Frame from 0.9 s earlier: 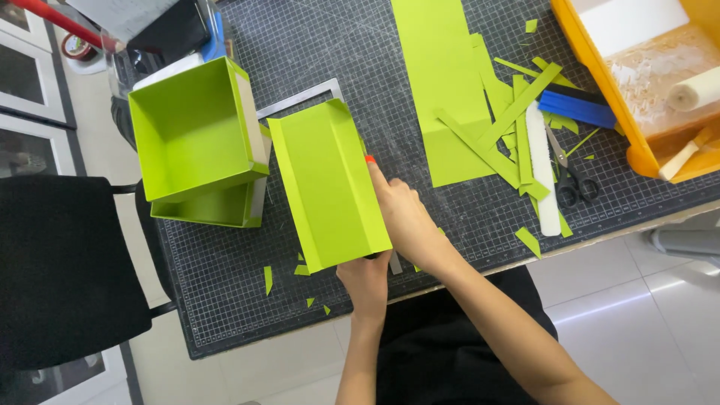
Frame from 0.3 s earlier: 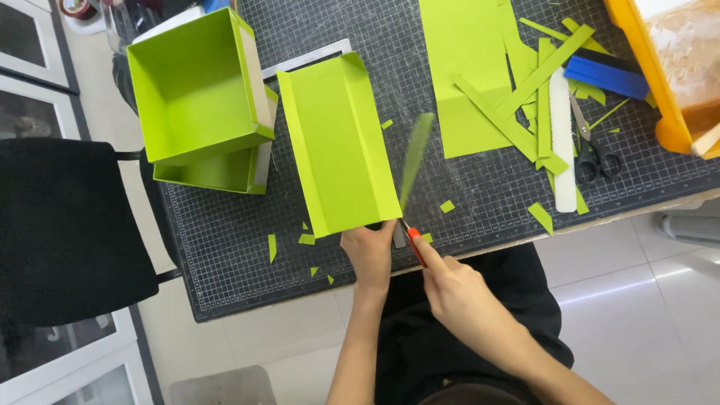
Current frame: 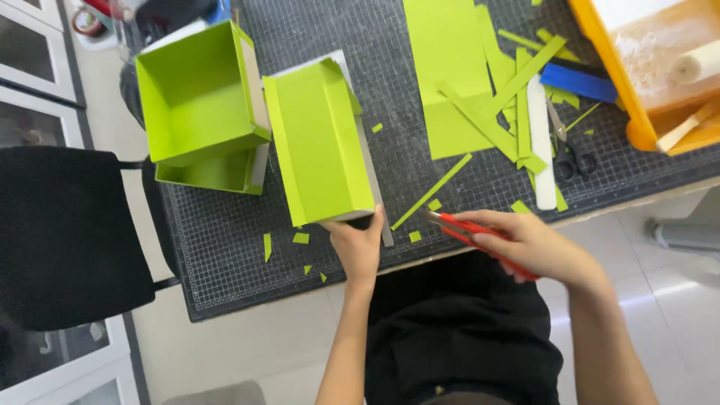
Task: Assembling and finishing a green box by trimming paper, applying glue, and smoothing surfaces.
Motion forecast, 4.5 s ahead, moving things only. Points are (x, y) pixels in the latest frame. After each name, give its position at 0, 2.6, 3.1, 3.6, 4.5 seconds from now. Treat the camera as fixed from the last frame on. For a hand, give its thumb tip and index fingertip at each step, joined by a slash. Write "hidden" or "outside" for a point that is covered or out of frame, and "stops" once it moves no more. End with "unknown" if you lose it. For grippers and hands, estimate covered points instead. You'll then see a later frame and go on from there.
green paper-covered cardboard box: (318, 144) (326, 194) (326, 164) (323, 146) (322, 155)
red utility knife: (481, 240) (512, 160) stops
L-shaped metal ruler: (362, 129) (372, 122) (371, 91) (359, 84) (360, 67)
left hand: (381, 206)/(322, 202) (361, 238)/(318, 217) (370, 218)/(330, 213) (372, 200)/(321, 193) (383, 209)/(334, 201)
right hand: (472, 236)/(448, 217) (377, 233)/(373, 189) (386, 195)/(377, 152) (384, 201)/(383, 161) (375, 157)/(376, 125)

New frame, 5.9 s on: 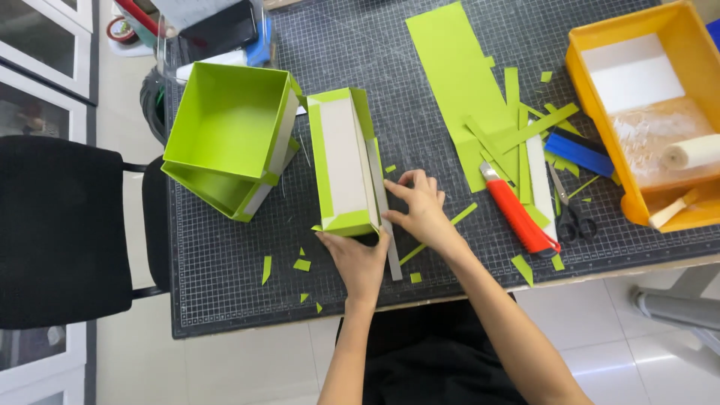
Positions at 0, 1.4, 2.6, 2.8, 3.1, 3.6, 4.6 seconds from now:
L-shaped metal ruler: (378, 180) (380, 178) (373, 182) (377, 179) (384, 184) (386, 184) (386, 230)
left hand: (384, 232)/(321, 225) (377, 237)/(326, 219) (379, 229)/(326, 222) (377, 223)/(319, 214) (379, 226)/(337, 223) (380, 229)/(341, 224) (377, 244)/(377, 223)
right hand: (386, 219)/(385, 185) (389, 212)/(388, 179) (388, 212)/(374, 167) (389, 212)/(379, 179) (380, 268)/(388, 220) (384, 267)/(387, 224) (386, 261)/(380, 211)

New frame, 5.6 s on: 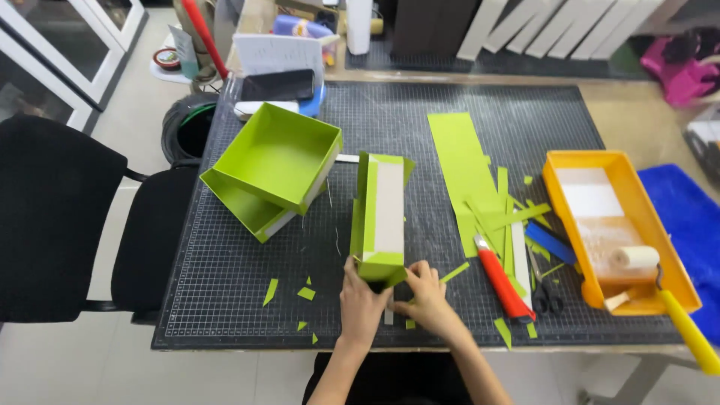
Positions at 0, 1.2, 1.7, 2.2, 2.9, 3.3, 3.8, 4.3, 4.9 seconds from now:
red utility knife: (501, 280) (407, 214) (410, 311) (448, 268) (407, 227) (406, 220) (403, 224) (405, 227) (422, 238)
L-shaped metal ruler: (389, 313) (418, 290) stops
right hand: (392, 306)/(394, 279) (393, 227)/(396, 211) (412, 332)/(405, 301) (442, 285)/(441, 260) (403, 241)/(405, 220) (401, 236)/(404, 216) (401, 239)/(405, 220) (400, 249)/(401, 227) (418, 250)/(415, 226)

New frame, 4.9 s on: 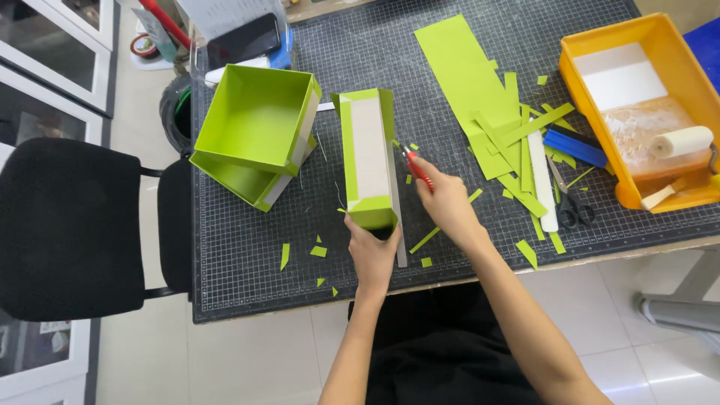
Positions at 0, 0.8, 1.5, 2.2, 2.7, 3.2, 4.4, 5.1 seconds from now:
green paper-covered cardboard box: (367, 158) (362, 158) (365, 155) (352, 161) (364, 194) (362, 203) (371, 166) (365, 159)
red utility knife: (419, 171) (415, 156) (402, 166) (452, 183) (442, 227) (477, 212) (413, 163) (411, 156)
L-shaped metal ruler: (395, 191) (395, 191) (395, 191) (395, 191) (422, 179) (446, 173) (401, 181) (396, 163)
thin green paper strip: (397, 145) (465, 150) stops
left hand: (394, 222)/(350, 206) (390, 226)/(345, 212) (390, 230)/(346, 211) (385, 223)/(353, 215) (412, 264)/(373, 240) (370, 244)/(342, 192) (404, 234)/(350, 221) (398, 224)/(336, 213)
right hand: (418, 185)/(410, 160) (409, 172)/(406, 149) (402, 185)/(398, 162) (441, 192)/(437, 167) (409, 249)/(431, 233) (447, 238)/(467, 211) (401, 201)/(410, 171) (402, 196)/(408, 165)

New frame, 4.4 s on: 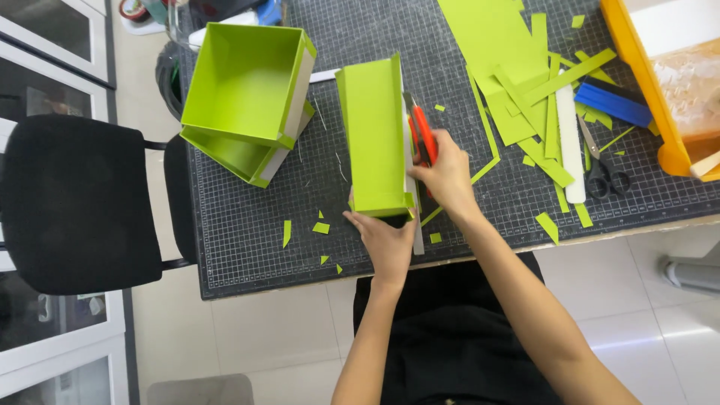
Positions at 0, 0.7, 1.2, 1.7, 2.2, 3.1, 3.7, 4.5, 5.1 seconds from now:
green paper-covered cardboard box: (375, 137) (367, 130) (365, 131) (368, 131) (372, 127) (372, 136) (362, 157) (371, 130) (407, 169)
red utility knife: (422, 133) (418, 127) (410, 131) (408, 118) (430, 226) (509, 163) (578, 120) stops
L-shaped metal ruler: (409, 152) (404, 131) (399, 134) (412, 232) (412, 232) (412, 232) (412, 232) (469, 181) (487, 103)
thin green paper strip: (484, 115) (484, 115) (484, 115) (484, 115) (484, 115) (484, 115) (472, 79) (479, 64) (479, 64)
pile of green paper scraps: (543, 99) (543, 99) (543, 99) (543, 99) (543, 99) (543, 99) (554, 78) (544, 88) (544, 88)
left hand: (412, 212)/(353, 199) (406, 201)/(337, 192) (397, 208)/(352, 194) (403, 202)/(348, 193) (403, 204)/(357, 194) (407, 206)/(348, 193) (394, 227)/(355, 204) (408, 218)/(354, 182) (414, 246)/(373, 190)
right hand: (408, 176)/(419, 142) (410, 169)/(417, 134) (409, 165)/(414, 134) (418, 154)/(414, 112) (443, 263)/(434, 213) (500, 202)/(515, 161) (495, 120)/(488, 89) (468, 230)/(489, 195) (516, 214)/(528, 167)

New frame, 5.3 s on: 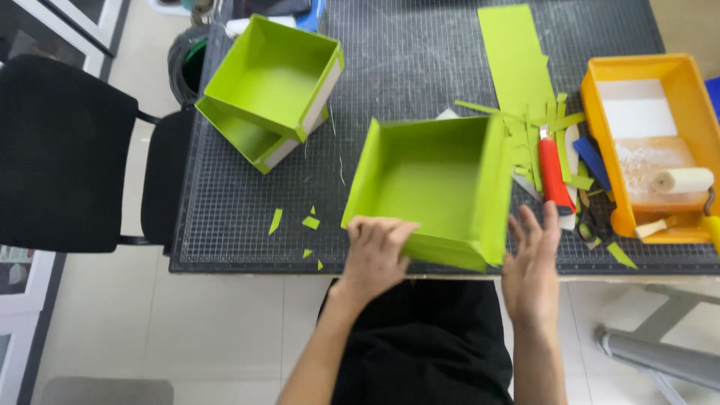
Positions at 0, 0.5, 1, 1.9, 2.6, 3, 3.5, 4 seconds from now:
green paper-covered cardboard box: (428, 191) (411, 199) (407, 199) (416, 202) (413, 206) stops
black-handled scissors: (589, 220) (589, 220) (589, 220) (589, 220) (589, 209) (591, 207) (521, 256) (516, 251)
left hand: (405, 253)/(412, 222) (420, 198)/(405, 165) (362, 201)/(364, 146) (367, 205)/(357, 152) (423, 210)/(463, 209) (485, 227)/(487, 224) (491, 218)/(485, 217) (484, 206)/(481, 216)
right hand: (557, 228)/(552, 201) (441, 190)/(455, 147) (464, 196)/(459, 165) (422, 268)/(394, 240) (588, 236)/(587, 213) (593, 239)/(596, 206) (518, 287)/(525, 258) (523, 277)/(519, 250)

